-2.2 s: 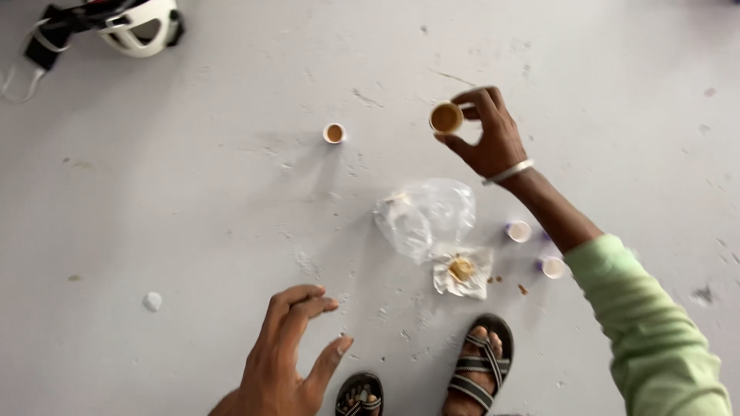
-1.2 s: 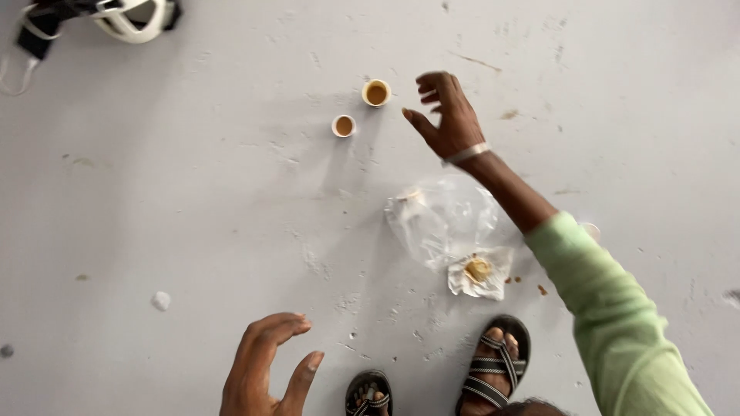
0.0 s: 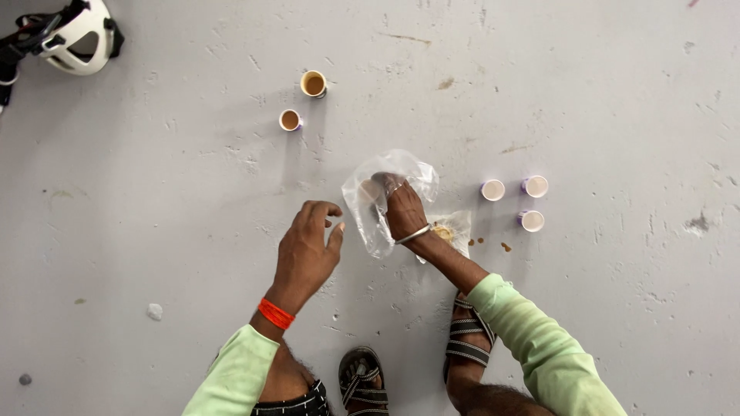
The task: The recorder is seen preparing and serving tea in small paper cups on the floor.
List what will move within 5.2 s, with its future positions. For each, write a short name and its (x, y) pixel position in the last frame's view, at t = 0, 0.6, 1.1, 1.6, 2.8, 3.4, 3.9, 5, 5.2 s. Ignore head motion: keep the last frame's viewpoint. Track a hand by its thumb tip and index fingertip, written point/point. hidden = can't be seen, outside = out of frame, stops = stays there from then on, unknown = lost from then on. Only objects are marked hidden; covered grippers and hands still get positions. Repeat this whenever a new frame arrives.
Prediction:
clear plastic bag: (384, 196) (413, 255) (389, 284) (395, 311) stops
black paper cup of tea: (373, 191) (453, 260) (484, 293) (484, 297) (480, 290) (482, 293) (477, 292) stops
tea-stained white tissue: (373, 190) (453, 259) (482, 289) (483, 293) (482, 285) (484, 289) (482, 290) stops
left hand: (341, 229)/(335, 213) (429, 212)/(429, 182) (367, 320)/(354, 299) (483, 301)/(473, 275) (480, 293)/(473, 267) (480, 296)/(475, 269) (477, 297)/(470, 269) stops
right hand: (375, 200)/(378, 179) (451, 278)/(468, 246) (477, 306)/(499, 281) (477, 316)/(502, 287) (500, 308)/(496, 301) (513, 294)/(499, 281) (509, 288)/(501, 287) (522, 306)/(521, 296) (505, 304)/(509, 278)

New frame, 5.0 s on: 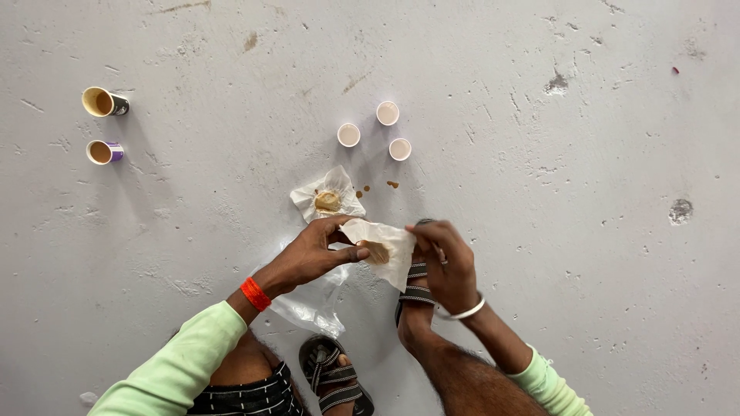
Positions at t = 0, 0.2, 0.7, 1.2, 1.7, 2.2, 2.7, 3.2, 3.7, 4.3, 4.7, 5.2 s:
black paper cup of tea: (372, 251) (373, 253) (374, 258) (374, 266) (370, 271) (343, 284) (329, 287) (333, 281) (339, 277) (365, 271) (371, 244) (387, 212)
tea-stained white tissue: (379, 248) (379, 249) (380, 256) (379, 267) (376, 275) (344, 290) (321, 302) (309, 329) (302, 310) (294, 290) stops
left hand: (368, 256)/(370, 227) (368, 257)/(366, 229) (365, 262)/(367, 241) (366, 270)/(367, 242) (360, 274)/(355, 246) (322, 279)/(322, 265) (296, 306)/(295, 299) (293, 327)/(292, 328) (326, 300)/(308, 271) (370, 284)/(357, 258) (377, 254)/(369, 230) (391, 222)/(387, 196)
right hand: (421, 241)/(412, 233) (407, 245)/(396, 220) (378, 281)/(371, 230) (374, 284)/(372, 244) (371, 289)/(368, 256) (349, 302)/(340, 270) (336, 305)/(323, 277) (338, 297)/(328, 268) (341, 291)/(336, 261) (368, 279)/(365, 255) (447, 274)/(453, 267) (476, 312)/(481, 310)

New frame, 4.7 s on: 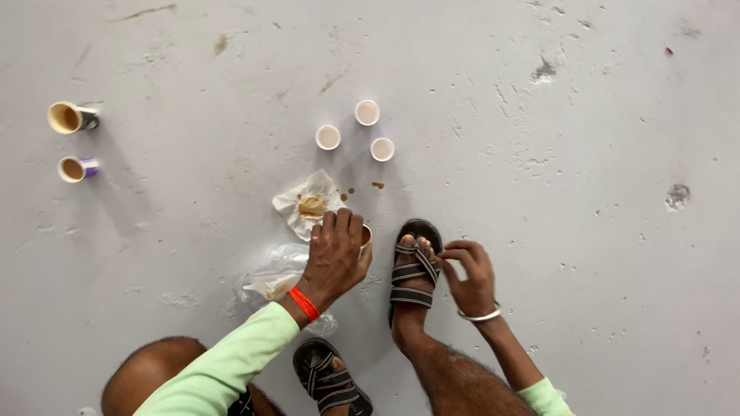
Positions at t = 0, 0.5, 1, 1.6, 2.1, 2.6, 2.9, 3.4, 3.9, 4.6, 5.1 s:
black paper cup of tea: (360, 236) (374, 202) (375, 199) (374, 200) (374, 200) (376, 205) (381, 204) (389, 192) (384, 188) stops
small purple paper cup: (328, 138) (328, 138) (328, 138) (326, 137) (332, 149) (341, 159) (351, 169) (369, 179) stops
left hand: (366, 245)/(356, 221) (379, 211)/(374, 185) (382, 212)/(376, 182) (336, 154)/(317, 126) (326, 146)/(325, 139) (335, 154)/(336, 153) (346, 165)/(344, 164) (364, 178)/(359, 180) stops
right hand: (437, 261)/(443, 254) (468, 296)/(473, 293) (466, 278)/(471, 271) (406, 234)/(415, 204) (380, 227)/(381, 184) (378, 223)/(378, 191) (380, 223)/(383, 191) (385, 210)/(395, 182) (382, 208)/(390, 177) stops

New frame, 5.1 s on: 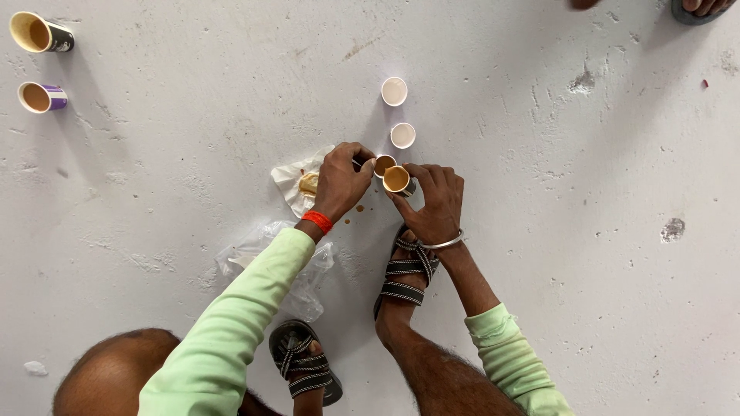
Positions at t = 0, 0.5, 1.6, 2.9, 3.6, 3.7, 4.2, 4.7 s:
black paper cup of tea: (397, 178) (399, 179) (405, 206) (374, 217) stops
tea-stained white tissue: (304, 183) (304, 183) (304, 183) (320, 175) (310, 209) (308, 217) (307, 231) (292, 257)
left hand: (372, 162)/(369, 164) (369, 160)/(366, 162) (311, 285)/(302, 257) (290, 174)/(277, 156) (301, 214)/(295, 211) (303, 223)/(296, 218) (300, 233)/(295, 228) (261, 249)/(262, 234)
right hand: (387, 196)/(404, 167) (390, 194)/(406, 169) (397, 219)/(418, 193) (340, 216)/(347, 190) (316, 249)/(311, 223) (315, 252)/(307, 231) (308, 264)/(331, 201) (298, 267)/(292, 241)

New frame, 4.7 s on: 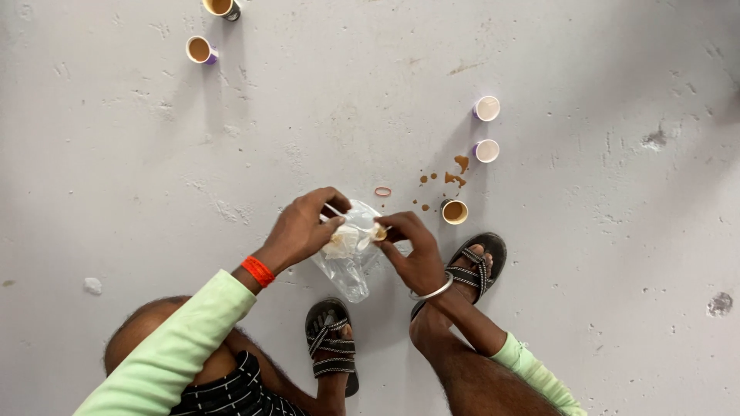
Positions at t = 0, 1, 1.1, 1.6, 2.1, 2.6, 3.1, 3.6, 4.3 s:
tea-stained white tissue: (342, 242) (330, 257) (332, 258) (361, 252) (369, 251) (379, 239) (400, 260) (405, 269) (429, 272)
tea-stained white tissue: (377, 232) (336, 249) (337, 251) (367, 248) (375, 246) (381, 239) (402, 256) (406, 268) (433, 271)
left hand: (344, 222)/(347, 211) (312, 246)/(317, 241) (317, 245)/(320, 240) (349, 245)/(351, 239) (363, 240)/(366, 238) (367, 234)/(369, 227) (347, 227)/(347, 215) (339, 220)/(353, 209) (442, 210)/(458, 197)
right hand: (375, 245)/(376, 221) (356, 257)/(345, 249) (354, 257)/(344, 250) (375, 258)/(374, 236) (384, 250)/(381, 237) (381, 254)/(382, 223) (409, 256)/(407, 242) (414, 278)/(407, 261) (439, 280)/(435, 266)

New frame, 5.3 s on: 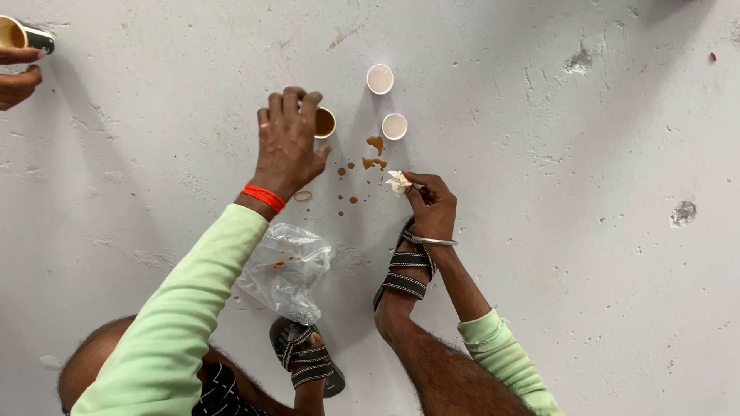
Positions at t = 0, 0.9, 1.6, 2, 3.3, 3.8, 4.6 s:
clear plastic bag: (283, 270) (283, 270) (283, 270) (283, 270) (289, 264) (293, 284) (293, 284)
black paper cup of tea: (320, 122) (325, 122) (325, 122) (325, 122) (325, 122) (325, 122) (330, 139)
tea-stained white tissue: (398, 183) (393, 145) (375, 165) (367, 156) (334, 243) (293, 277) (293, 277)
tea-stained white tissue: (399, 183) (393, 145) (376, 164) (369, 154) (335, 242) (295, 276) (295, 276)
left hand: (326, 146)/(317, 101) (389, 121)/(401, 95) (281, 221)/(266, 190) (287, 246)/(275, 221) (299, 308)/(294, 311) (296, 268)/(293, 246) (338, 154)/(330, 122)
right hand: (409, 187)/(405, 175) (395, 147)/(395, 138) (384, 175)/(381, 166) (378, 163)/(371, 152) (350, 249)/(348, 239) (355, 259)/(352, 245) (394, 268)/(392, 257)

